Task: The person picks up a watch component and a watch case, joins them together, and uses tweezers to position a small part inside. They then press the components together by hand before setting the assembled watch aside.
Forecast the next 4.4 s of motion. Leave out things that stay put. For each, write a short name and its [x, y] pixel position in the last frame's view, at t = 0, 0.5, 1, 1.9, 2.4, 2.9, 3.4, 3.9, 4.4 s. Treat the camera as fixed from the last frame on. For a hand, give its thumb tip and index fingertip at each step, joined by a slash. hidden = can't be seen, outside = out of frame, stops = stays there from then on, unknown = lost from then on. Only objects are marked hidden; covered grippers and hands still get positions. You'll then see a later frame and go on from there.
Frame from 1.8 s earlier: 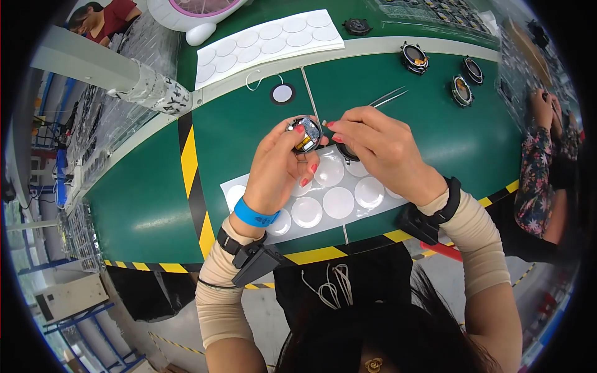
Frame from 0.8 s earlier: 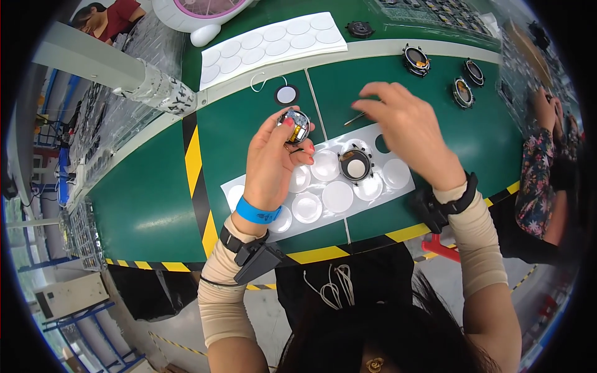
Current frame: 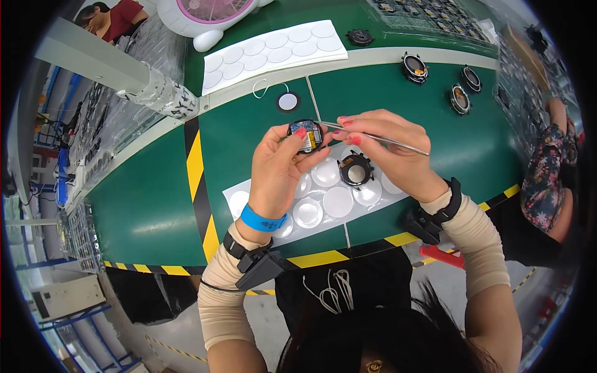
round watch component with circuit board: [305, 136] [301, 135] [298, 132] [313, 138] [316, 141] [314, 142] [307, 149] [316, 147] [312, 147]
black watch case: [354, 170] [354, 170] [354, 170] [354, 143] [352, 144] [349, 151] stops
metal tweezers: [375, 137] [359, 156] hidden hidden [358, 166] [349, 173] [342, 182] [345, 174] [342, 177]
left hand: [299, 130]/[303, 127] [295, 130]/[296, 126] [289, 128]/[296, 123] [310, 138]/[313, 123] [315, 144]/[319, 124] [317, 144]/[319, 128] [312, 140]/[314, 133] [311, 139]/[322, 126] [315, 141]/[322, 130]
right hand: [358, 138]/[348, 126] [351, 156]/[341, 144] [374, 130]/[362, 112] [352, 136]/[353, 128] [360, 145]/[343, 133] [354, 153]/[339, 141] [350, 159]/[336, 147] [353, 153]/[339, 141] [350, 157]/[337, 145]

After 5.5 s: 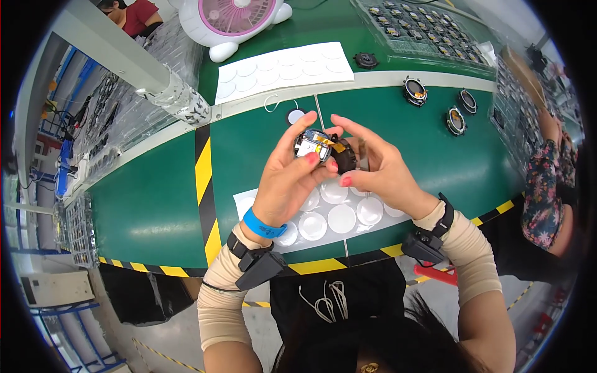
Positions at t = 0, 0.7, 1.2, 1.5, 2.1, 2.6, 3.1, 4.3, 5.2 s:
round watch component with circuit board: [312, 146] [325, 154] [328, 152] [335, 157] [333, 159] [333, 157] [331, 158] [334, 158] [338, 158]
black watch case: [343, 155] [348, 143] [353, 141] [347, 151] [341, 151] [340, 151] hidden [341, 154] [343, 154]
metal tweezers: [363, 156] [375, 152] [390, 153] [386, 158] [382, 161] [382, 161] hidden [385, 160] [382, 164]
left hand: [311, 150]/[311, 114] [335, 175]/[321, 121] [341, 174]/[325, 120] [338, 176]/[330, 126] [332, 172]/[328, 131] [330, 169]/[326, 130] [330, 171]/[327, 132] [329, 172]/[327, 138] [333, 176]/[328, 140]
right hand: [340, 184]/[335, 117] [363, 147]/[337, 125] [359, 159]/[340, 117] [356, 157]/[337, 121] [351, 163]/[333, 131] [353, 159]/[333, 135] unknown

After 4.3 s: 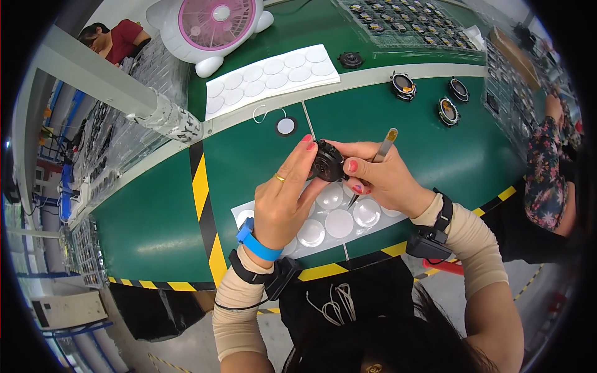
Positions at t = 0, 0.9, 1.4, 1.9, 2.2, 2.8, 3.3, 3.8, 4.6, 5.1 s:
round watch component with circuit board: [325, 164] [329, 164] [327, 163] [326, 169] [326, 176] [330, 94] [318, 78] [315, 69] [320, 77] [315, 84]
black watch case: [331, 159] [334, 159] [332, 159] [331, 164] [331, 172] [342, 86] [327, 69] [324, 61] [329, 70] [324, 78]
metal tweezers: [377, 161] [373, 166] [372, 165] [376, 166] [384, 175] [451, 90] [420, 69] [408, 68] [431, 69] [435, 89]
left hand: [322, 178]/[314, 145] [326, 182]/[316, 148] [329, 179]/[318, 147] [330, 182]/[317, 150] [331, 189]/[315, 160] [334, 113]/[296, 52] [329, 101]/[289, 42] [323, 95]/[287, 36] [330, 107]/[292, 42] [322, 109]/[281, 41]
right hand: [344, 164]/[323, 146] [345, 163]/[326, 143] [349, 160]/[329, 147] [344, 171]/[327, 148] [348, 191]/[326, 157] [394, 115]/[316, 53] [366, 73]/[310, 46] [358, 57]/[320, 48] [367, 63]/[319, 43] [366, 87]/[321, 50]

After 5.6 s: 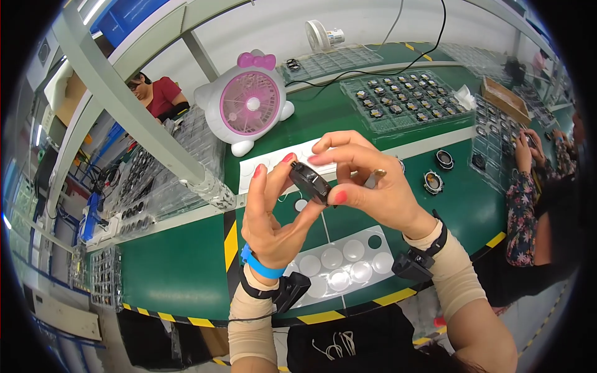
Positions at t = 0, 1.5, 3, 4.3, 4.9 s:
round watch component with circuit board: [307, 185] [357, 221] [314, 177] [309, 175] [313, 180]
black watch case: [312, 182] [368, 223] [318, 173] [314, 170] [318, 176]
metal tweezers: [371, 183] [396, 168] [368, 165] [366, 166] [372, 164]
left hand: [326, 199]/[267, 161] [355, 233]/[345, 191] [320, 191]/[299, 162] [317, 186]/[297, 160] [322, 193]/[299, 164]
right hand: [329, 193]/[316, 163] [368, 222]/[362, 200] [330, 177]/[313, 156] [329, 172]/[313, 160] [329, 177]/[317, 164]

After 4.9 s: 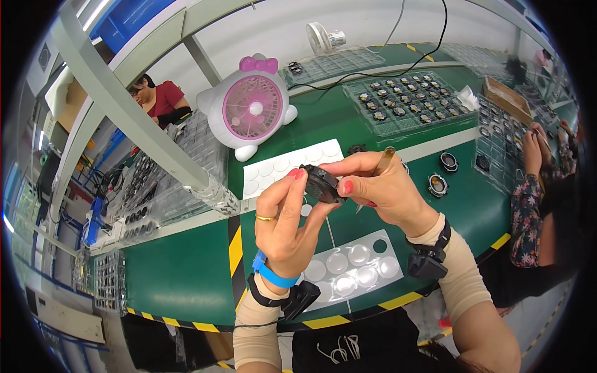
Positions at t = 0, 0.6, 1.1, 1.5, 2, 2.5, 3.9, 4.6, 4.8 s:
round watch component with circuit board: [319, 186] [315, 193] [332, 203] [361, 225] [363, 228] [365, 228] [322, 190] [320, 185] [318, 185]
black watch case: [324, 183] [320, 189] [338, 200] [370, 226] [373, 230] [376, 231] [326, 186] [323, 179] [322, 178]
metal tweezers: [379, 170] [379, 178] [392, 167] [403, 172] [396, 173] [398, 176] [375, 173] stops
left hand: [328, 200]/[305, 171] [326, 205]/[301, 176] [341, 217]/[302, 179] [360, 239]/[342, 197] [361, 243]/[350, 203] [361, 240]/[349, 204] [330, 200]/[304, 177] [329, 198]/[301, 174] unknown
right hand: [335, 184]/[323, 170] [334, 197]/[317, 174] [345, 188]/[332, 167] [367, 218]/[356, 202] [372, 228]/[364, 208] [374, 235]/[371, 206] [342, 192]/[318, 166] [339, 179]/[319, 163] [337, 176]/[320, 165]

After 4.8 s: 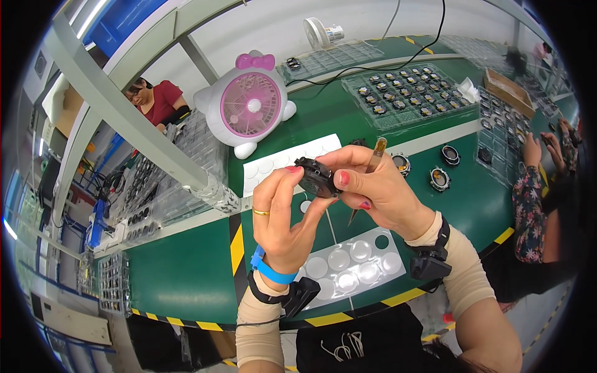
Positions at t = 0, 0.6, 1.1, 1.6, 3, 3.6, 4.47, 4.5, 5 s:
round watch component with circuit board: [315, 182] [315, 186] [314, 186] [314, 190] [316, 191] [317, 195] [310, 189] [308, 189] [353, 216]
black watch case: [319, 175] [319, 181] [319, 183] [319, 186] [320, 187] [321, 192] [314, 186] [312, 186] [362, 216]
metal tweezers: [370, 170] [374, 170] [375, 170] [376, 173] [376, 174] [380, 175] [376, 178] [376, 179] [398, 167]
right hand: [334, 173]/[317, 162] [333, 183]/[318, 170] [333, 183]/[318, 171] [334, 189]/[320, 173] [335, 192]/[320, 177] [337, 196]/[324, 183] [331, 197]/[317, 179] [331, 199]/[317, 181] [356, 203]/[348, 190]

